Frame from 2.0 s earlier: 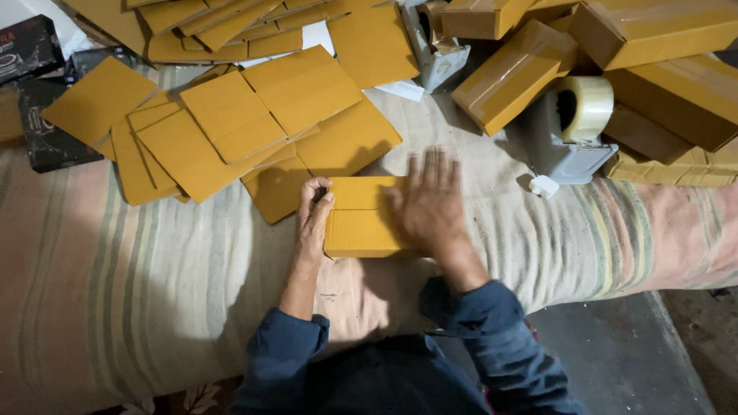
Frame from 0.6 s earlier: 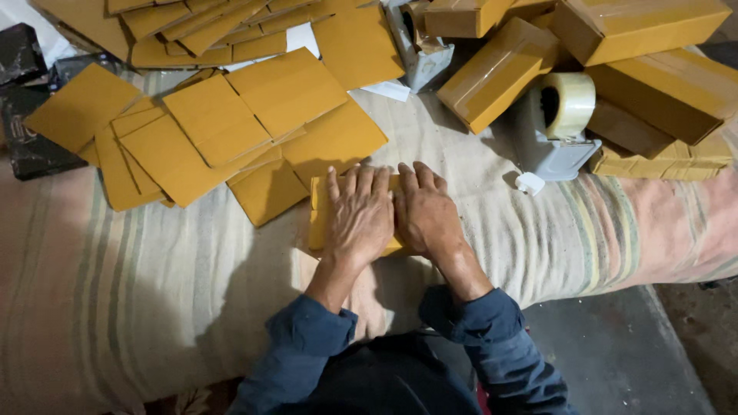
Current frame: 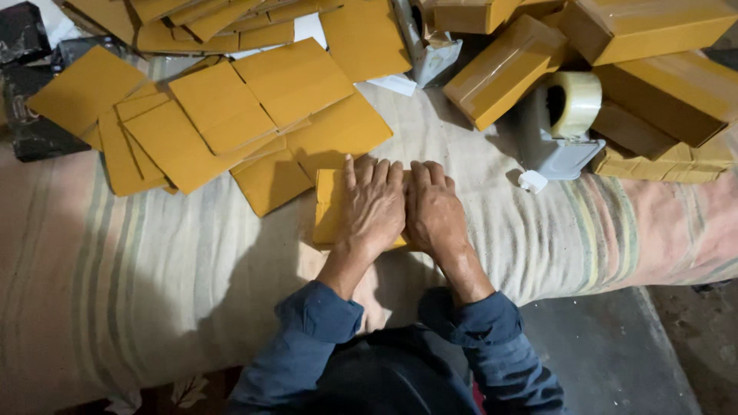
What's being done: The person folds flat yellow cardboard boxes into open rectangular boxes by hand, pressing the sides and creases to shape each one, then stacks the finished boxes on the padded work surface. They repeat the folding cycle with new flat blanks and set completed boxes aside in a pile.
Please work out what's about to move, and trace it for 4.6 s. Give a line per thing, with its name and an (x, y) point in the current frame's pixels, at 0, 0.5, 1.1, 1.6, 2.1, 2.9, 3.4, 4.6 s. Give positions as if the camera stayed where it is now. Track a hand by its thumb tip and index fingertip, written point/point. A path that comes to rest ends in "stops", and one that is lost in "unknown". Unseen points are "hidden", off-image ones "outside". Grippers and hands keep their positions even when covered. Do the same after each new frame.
left hand: (400, 186)/(391, 166) (351, 182)/(338, 174) (350, 181)/(344, 173) (346, 182)/(344, 173) (348, 184)/(349, 169) (373, 215)/(362, 181) (370, 255)/(371, 202) (301, 175)/(308, 174)
right hand: (404, 192)/(411, 162) (385, 189)/(397, 160) (401, 178)/(418, 166) (406, 176)/(421, 169) (387, 185)/(398, 170) (379, 212)/(391, 173) (373, 237)/(386, 192) (415, 169)/(418, 165)

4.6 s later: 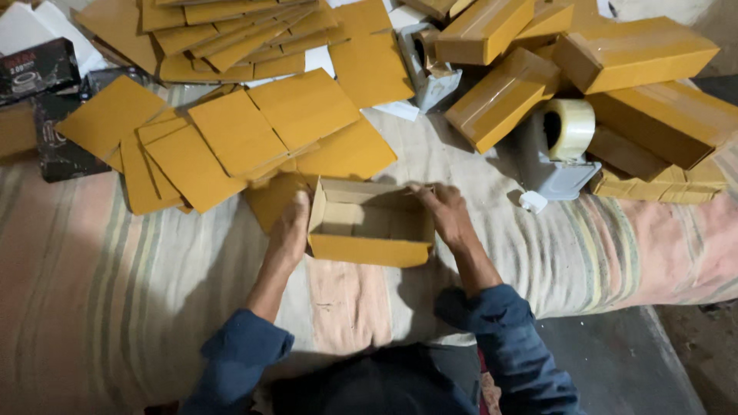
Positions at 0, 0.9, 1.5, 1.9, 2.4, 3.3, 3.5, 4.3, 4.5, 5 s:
small yellow cardboard box: (371, 224) (378, 224) (373, 230) (376, 233) (378, 235) (375, 238) (378, 243) (371, 243) (375, 240) (376, 238)
left hand: (309, 195)/(315, 194) (336, 223)/(340, 208) (335, 207)/(315, 181) (341, 215)/(342, 191) (322, 235)/(320, 213) (371, 209)/(357, 195) (371, 219)/(348, 210) (350, 229)/(335, 202) (349, 218)/(341, 197) (370, 217)/(363, 204)
right hand: (418, 190)/(421, 186) (401, 196)/(413, 161) (425, 196)/(399, 196) (367, 226)/(383, 193) (377, 227)/(392, 194) (382, 225)/(395, 195) (397, 218)/(410, 197) (386, 221)/(401, 200) (356, 232)/(364, 202) (381, 210)/(390, 198)

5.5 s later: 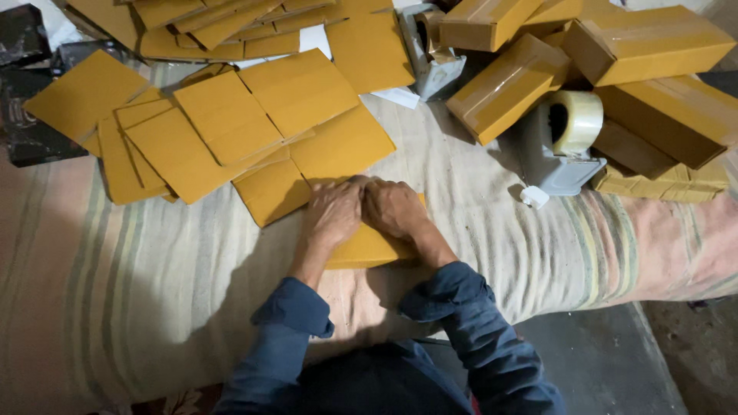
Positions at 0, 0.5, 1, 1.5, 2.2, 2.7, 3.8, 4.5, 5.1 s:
small yellow cardboard box: (370, 232) (369, 232) (372, 234) (372, 230) (374, 228) (374, 228) (373, 234) (374, 235) (394, 249)
left hand: (362, 194)/(359, 184) (361, 211)/(359, 199) (357, 232)/(358, 202) (364, 275)/(364, 215) (362, 271)/(361, 214) (366, 219)/(359, 192) (366, 202)/(345, 199) (368, 201)/(348, 199) (342, 206)/(337, 196)
right hand: (363, 201)/(372, 197) (373, 209)/(380, 201) (371, 227)/(379, 192) (378, 254)/(374, 208) (395, 244)/(388, 206) (380, 221)/(391, 188) (383, 200)/(399, 200) (384, 200)/(400, 202) (443, 225)/(438, 220)

